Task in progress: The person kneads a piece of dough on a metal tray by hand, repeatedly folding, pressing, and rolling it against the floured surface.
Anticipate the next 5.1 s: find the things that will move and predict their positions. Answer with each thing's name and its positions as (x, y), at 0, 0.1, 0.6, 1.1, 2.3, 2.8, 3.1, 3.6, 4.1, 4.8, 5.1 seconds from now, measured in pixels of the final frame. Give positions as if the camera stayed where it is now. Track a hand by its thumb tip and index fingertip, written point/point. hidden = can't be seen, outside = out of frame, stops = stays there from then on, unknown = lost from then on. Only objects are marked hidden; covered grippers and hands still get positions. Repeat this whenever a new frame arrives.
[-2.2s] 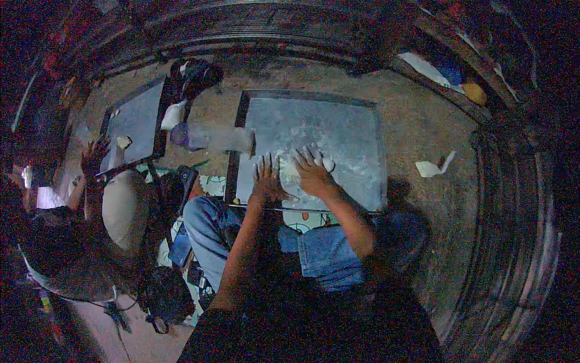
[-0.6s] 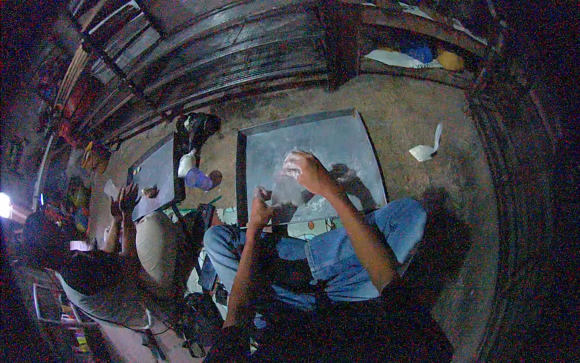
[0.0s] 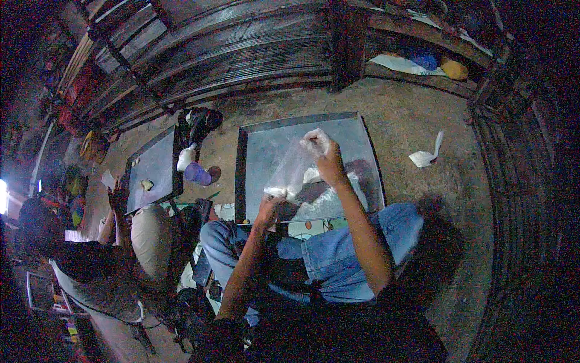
clear plastic bag of flour: (290, 172) (286, 172) (283, 170) (282, 172) (281, 168) (285, 166) (281, 169) (278, 170) (278, 181) (285, 185) (279, 187)
left hand: (283, 194)/(284, 190) (276, 191)/(275, 186) (267, 185)/(264, 181) (260, 178)/(257, 171) (256, 170)/(251, 164) (259, 170)/(255, 164) (257, 173)/(253, 168) (256, 176)/(251, 175) (263, 197)/(262, 193) (278, 194)/(276, 184) (283, 196)/(279, 187)
right hand: (301, 145)/(305, 143) (310, 141)/(313, 139) (314, 158)/(320, 155) (314, 166)/(316, 165) (314, 168)/(316, 165) (317, 166)/(320, 164) (313, 167)/(316, 165) (312, 165)/(314, 165) (306, 157)/(308, 158) (287, 179)/(284, 174) (290, 175)/(285, 169)

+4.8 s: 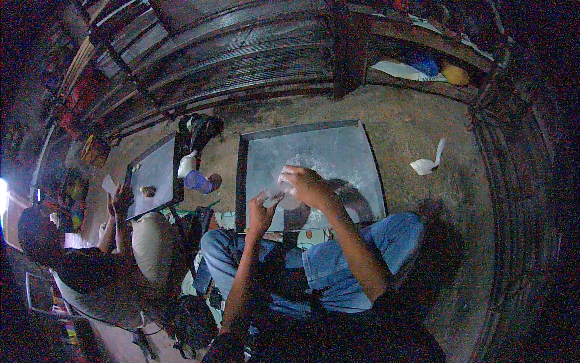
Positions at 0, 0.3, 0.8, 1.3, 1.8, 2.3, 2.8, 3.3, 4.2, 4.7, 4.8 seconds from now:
pale lump of dough: (312, 183) (312, 183) (312, 183) (305, 184) (324, 190) (322, 191) (323, 194) (344, 199) (324, 195) stops
clear plastic bag of flour: (283, 193) (277, 195) (243, 168) (248, 174) stops
purple plastic cup: (198, 181) (198, 181) (198, 181) (198, 181) (198, 181) (198, 181) (210, 186) (218, 180) (275, 192) (291, 192) (291, 191)
left hand: (276, 203)/(273, 193) (281, 204)/(276, 196) (246, 177)/(251, 171) (247, 188)/(242, 189) (288, 204)/(285, 198) (257, 195)/(251, 190) (229, 189)/(211, 191) (235, 186)/(218, 191) (284, 204)/(264, 187) (291, 206)/(277, 183) (291, 206)/(278, 183)
right hand: (285, 187)/(282, 182) (288, 183)/(282, 177) (317, 191)/(317, 173) (321, 188)/(316, 174) (336, 188)/(331, 177) (337, 195)/(334, 187) (338, 206)/(333, 195) (368, 191)/(360, 182) (335, 201)/(334, 190) (331, 193)/(332, 188) (331, 196)/(330, 190)

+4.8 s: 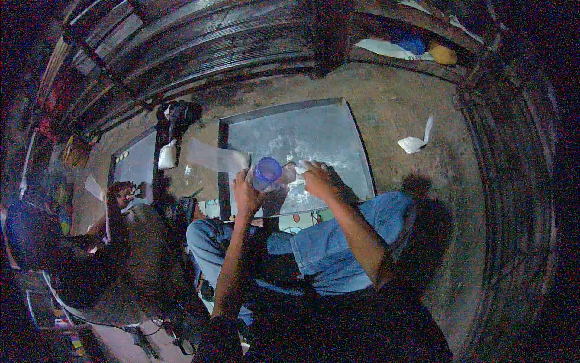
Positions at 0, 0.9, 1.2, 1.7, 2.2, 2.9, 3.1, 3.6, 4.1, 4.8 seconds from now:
purple plastic cup: (266, 173) (270, 172) (272, 172) (271, 174) (274, 173) (271, 174) (272, 174) (267, 172) (273, 174) (234, 166)
left hand: (267, 189)/(252, 166) (269, 191)/(257, 171) (270, 190)/(259, 168) (268, 190)/(258, 170) (274, 191)/(262, 168) (269, 190)/(259, 169) (271, 189)/(259, 170) (268, 190)/(254, 169) (272, 190)/(261, 168) (246, 183)/(229, 170)
right hand: (308, 177)/(307, 171) (313, 174)/(312, 160) (313, 175)/(313, 161) (312, 175)/(312, 162) (312, 171)/(312, 162) (312, 175)/(312, 164) (312, 175)/(312, 163) (310, 174)/(311, 164) (314, 175)/(315, 166) (314, 175)/(316, 166)

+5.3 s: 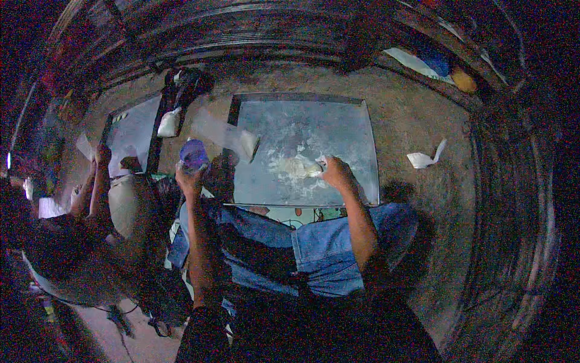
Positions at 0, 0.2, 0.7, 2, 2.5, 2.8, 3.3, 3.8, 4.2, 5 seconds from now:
purple plastic cup: (192, 156) (200, 154) (209, 151) (209, 150) (193, 151) stops
left hand: (206, 165)/(188, 158) (214, 164)/(197, 155) (222, 164)/(201, 151) (222, 163)/(209, 150) (201, 160)/(189, 152) (199, 166)/(186, 155) (291, 173)/(295, 157) (296, 180)/(300, 170) (283, 167)/(281, 162) (277, 171)/(276, 167)
right hand: (321, 174)/(322, 162) (320, 175)/(319, 162) (327, 173)/(329, 161) (320, 173)/(319, 159) (317, 177)/(319, 164) (312, 185)/(314, 170) (321, 181)/(320, 163) (316, 181)/(315, 167) (307, 176)/(314, 160) (291, 179)/(290, 157)

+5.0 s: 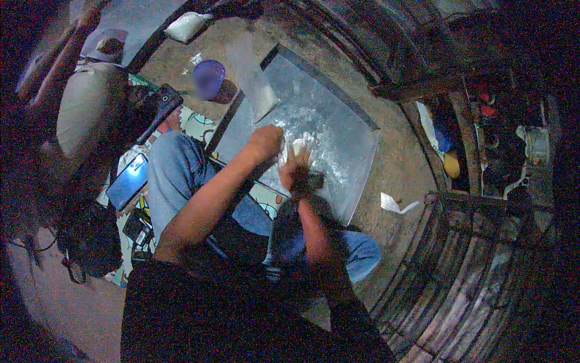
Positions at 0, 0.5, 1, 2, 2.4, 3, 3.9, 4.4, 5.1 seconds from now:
pale lump of dough: (296, 150) (293, 151) (298, 156) (287, 164) (293, 156) (288, 152) (302, 160) (294, 148) (306, 153)
left hand: (276, 149)/(276, 144) (280, 149)/(281, 146) (288, 150)/(294, 143) (274, 168)/(289, 154) (286, 153)/(291, 147) (287, 151)/(288, 134) (288, 156)/(294, 140) (296, 136)/(296, 136) (311, 160)/(307, 142)
right hand: (279, 162)/(292, 141) (291, 159)/(302, 134) (309, 158)/(308, 146) (296, 172)/(299, 157) (303, 163)/(307, 154) (304, 145)/(291, 137) (320, 147)/(320, 150) (308, 152)/(313, 134) (329, 150)/(312, 136)

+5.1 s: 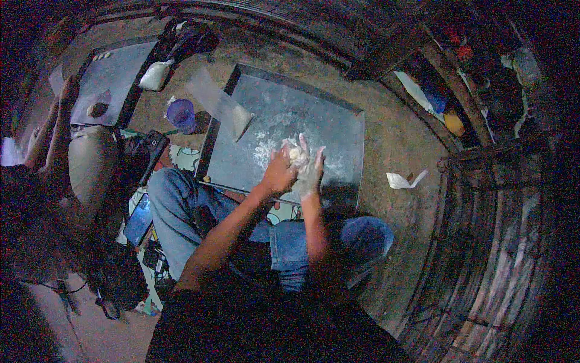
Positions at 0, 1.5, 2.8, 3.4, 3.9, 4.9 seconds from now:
pale lump of dough: (298, 158) (280, 152) (302, 169) (291, 153) (287, 158) (298, 167)
left hand: (303, 164)/(297, 147) (274, 133)/(281, 141) (296, 159)/(296, 147) (297, 163)/(289, 138) (287, 150)/(289, 141) (296, 158)/(295, 150)
right hand: (319, 149)/(300, 140) (311, 153)/(300, 142) (310, 155)/(302, 151) (314, 156)/(298, 148) (298, 163)/(303, 152) (315, 153)/(295, 149)

